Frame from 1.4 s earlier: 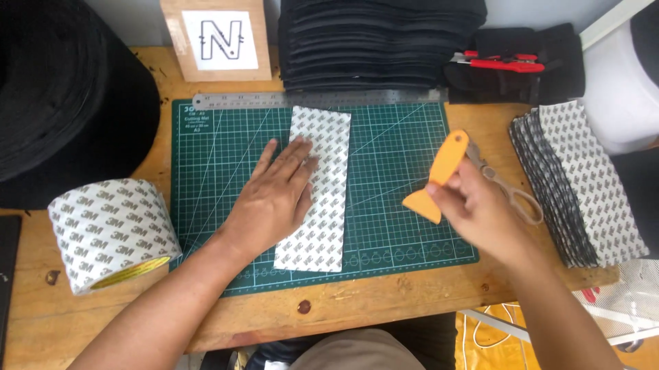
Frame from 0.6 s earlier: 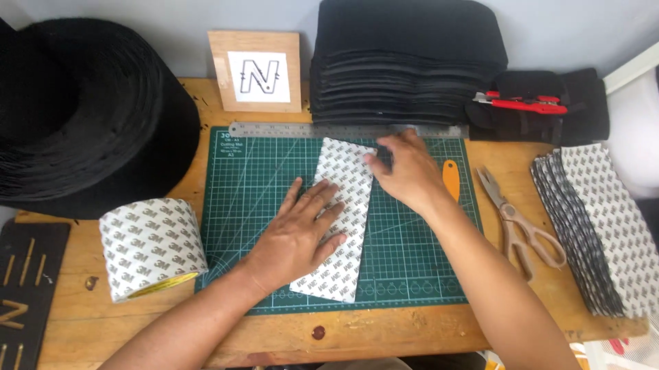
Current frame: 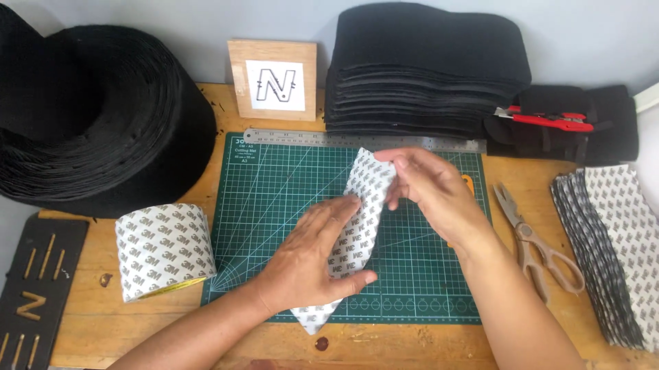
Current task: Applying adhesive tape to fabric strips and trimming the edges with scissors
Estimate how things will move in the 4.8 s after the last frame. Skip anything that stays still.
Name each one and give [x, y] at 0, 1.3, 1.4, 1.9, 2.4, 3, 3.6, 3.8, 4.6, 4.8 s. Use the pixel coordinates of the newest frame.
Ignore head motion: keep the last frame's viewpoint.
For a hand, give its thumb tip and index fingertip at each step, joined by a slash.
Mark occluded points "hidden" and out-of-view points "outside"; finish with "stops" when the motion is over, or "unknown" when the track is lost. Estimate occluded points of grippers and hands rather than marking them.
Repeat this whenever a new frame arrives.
black fabric strip with white 3M tape backing: [347, 238] [362, 240] [359, 240] [359, 236] [352, 252] stops
scissors with pale pink handles: [531, 241] [531, 241] [531, 241] [531, 241] [531, 241] [573, 267] [392, 286] [359, 271] [378, 243] [376, 244]
left hand: [373, 279]/[358, 201] [337, 234]/[344, 212] [334, 228]/[338, 209] [353, 258]/[350, 226] [358, 262]/[348, 219] [382, 266]/[377, 241] [374, 225]/[369, 223] [365, 215]/[365, 218] [364, 211]/[369, 213] [365, 215]/[369, 210]
right hand: [395, 165]/[373, 159] [406, 175]/[398, 161] [407, 181]/[402, 167] [457, 196]/[484, 195] [495, 221]/[516, 217] [520, 250]/[540, 233] [408, 249]/[376, 246] [413, 251]/[382, 243] [404, 267]/[371, 234] [405, 272]/[371, 231]

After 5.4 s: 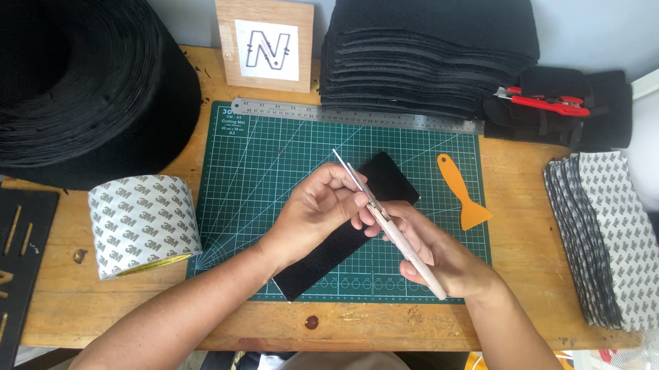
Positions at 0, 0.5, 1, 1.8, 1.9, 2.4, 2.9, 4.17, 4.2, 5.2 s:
black fabric strip with white 3M tape backing: [343, 234] [343, 234] [350, 240] [352, 264] [353, 265] [372, 254] [357, 227] [361, 229] stops
scissors with pale pink handles: [386, 222] [455, 197] [599, 205] [498, 192] [487, 191] [529, 185] [550, 201] [507, 192] [506, 192] [500, 183]
left hand: [364, 197]/[363, 187] [361, 198]/[366, 181] [412, 215]/[428, 161] [394, 190]/[398, 185] [398, 194]/[407, 187] [405, 188]/[402, 173] [389, 165]/[390, 160] stops
right hand: [395, 273]/[366, 208] [438, 244]/[429, 189] [455, 200]/[453, 170] [412, 218]/[422, 188] [408, 221]/[424, 193] [425, 206]/[449, 180] [447, 234]/[439, 187] [430, 238]/[422, 197] [430, 238]/[422, 198] [424, 217]/[421, 192]

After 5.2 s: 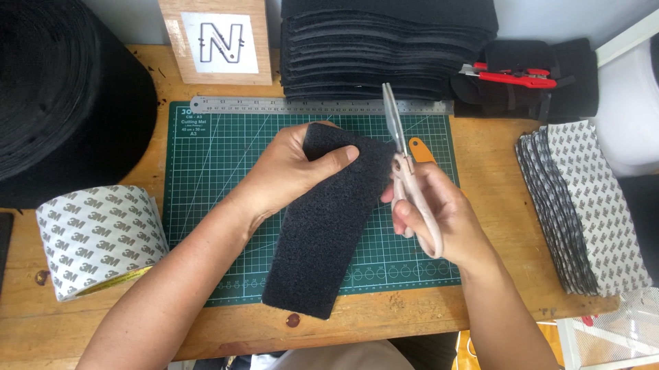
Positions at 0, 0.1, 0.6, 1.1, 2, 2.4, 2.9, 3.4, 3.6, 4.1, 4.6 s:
black fabric strip with white 3M tape backing: [329, 221] [331, 222] [329, 220] [330, 225] [340, 176] [348, 177] [330, 178] [298, 202] [294, 198] [281, 168] [284, 169]
scissors with pale pink handles: [407, 173] [408, 172] [411, 178] [449, 152] [419, 162] [414, 162] [430, 158] [419, 164] [409, 166] [398, 190] [392, 193]
left hand: [353, 153]/[353, 151] [352, 154]/[354, 153] [352, 153]/[353, 151] [353, 159]/[359, 155] [303, 98]/[312, 77] [318, 111]/[243, 74] [379, 190]/[364, 175] [380, 196]/[373, 176] [368, 188]/[377, 176] [357, 166]/[364, 150] [364, 175]/[371, 161]
right hand: [393, 205]/[389, 180] [397, 201]/[391, 175] [401, 213]/[396, 175] [418, 185]/[428, 156] [392, 196]/[397, 166] [389, 199]/[399, 166] [411, 187]/[410, 160] [391, 200]/[402, 166] [390, 206]/[393, 172] [389, 228]/[384, 191] [383, 231]/[378, 192]

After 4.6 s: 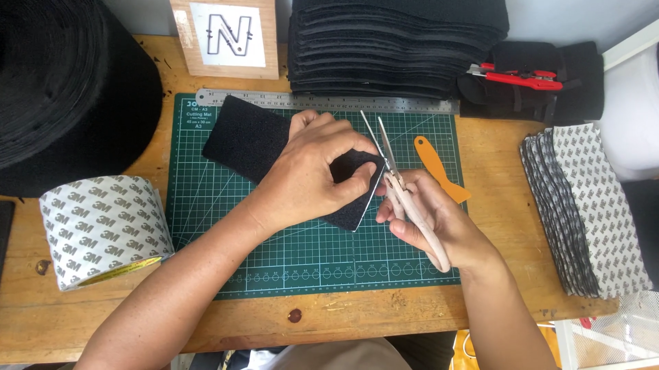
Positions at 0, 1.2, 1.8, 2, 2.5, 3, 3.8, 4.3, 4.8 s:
black fabric strip with white 3M tape backing: [291, 162] [291, 165] [289, 163] [289, 162] [327, 202] [345, 244] [334, 226] stops
scissors with pale pink handles: [398, 190] [398, 192] [393, 188] [404, 175] [428, 158] [438, 165] [417, 191] stops
left hand: [372, 171]/[380, 156] [372, 174]/[378, 160] [371, 170]/[375, 159] [369, 169]/[372, 157] [350, 131]/[345, 129] [378, 191]/[383, 180] [362, 168]/[373, 161] stops
right hand: [389, 228]/[385, 189] [383, 227]/[381, 189] [378, 220]/[383, 192] [389, 204]/[392, 185] [401, 191]/[412, 167] [406, 195]/[420, 171] [404, 236]/[397, 195] [399, 233]/[394, 196] [396, 224]/[392, 193]

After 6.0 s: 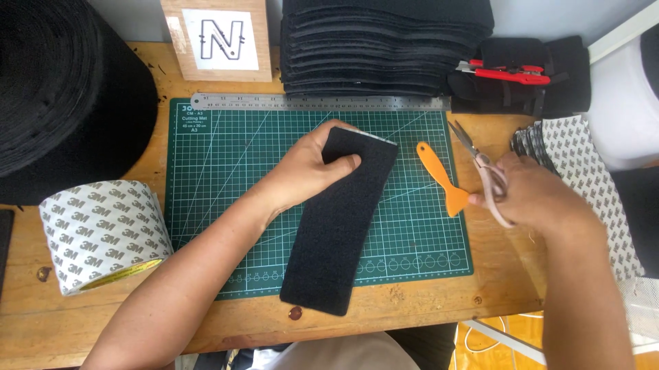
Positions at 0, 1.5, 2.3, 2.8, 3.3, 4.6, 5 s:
black fabric strip with white 3M tape backing: [339, 220] [330, 205] [351, 188] stops
orange plastic scraper: [443, 180] [437, 179] [362, 195] [378, 190] [430, 167] [425, 123] [379, 196]
left hand: [357, 158]/[362, 143] [344, 253]/[338, 205] [331, 252]/[326, 223] [330, 258]/[323, 229] [329, 260]/[322, 233] [330, 258]/[323, 229] [332, 261]/[325, 225]
right hand: [466, 199]/[495, 192] [425, 185]/[437, 163] [345, 203]/[354, 201] [356, 199]/[367, 198] [408, 169]/[426, 188] [403, 125]/[417, 155] [356, 202]/[368, 208]

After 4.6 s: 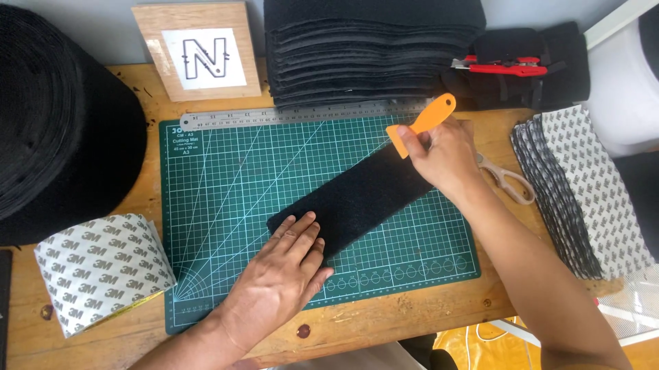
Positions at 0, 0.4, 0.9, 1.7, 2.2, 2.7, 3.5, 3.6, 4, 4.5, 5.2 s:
black fabric strip with white 3M tape backing: [352, 201] [352, 201] [357, 207] [346, 232] [347, 234] [334, 229] [350, 220] [353, 229] [316, 183] [315, 187] [307, 175]
orange plastic scraper: [420, 125] [378, 206] [441, 159] [364, 231] [358, 143] [416, 147] [422, 153] stops
left hand: [333, 273]/[323, 242] [334, 276]/[325, 239] [311, 263]/[318, 231] [338, 263]/[321, 208] [338, 263]/[322, 209] [318, 248]/[319, 205] [377, 248]/[341, 192] [385, 259]/[350, 186] [286, 184]/[295, 145] [282, 169]/[283, 144] [274, 166]/[274, 147]
right hand: [398, 129]/[415, 158] [354, 214]/[367, 218] [413, 161]/[417, 164] [361, 253]/[358, 242] [353, 165]/[364, 170] [414, 161]/[431, 176] [383, 151]/[382, 130] [385, 153]/[384, 128] [354, 198]/[358, 151] [352, 199]/[346, 187] [354, 199]/[349, 189]

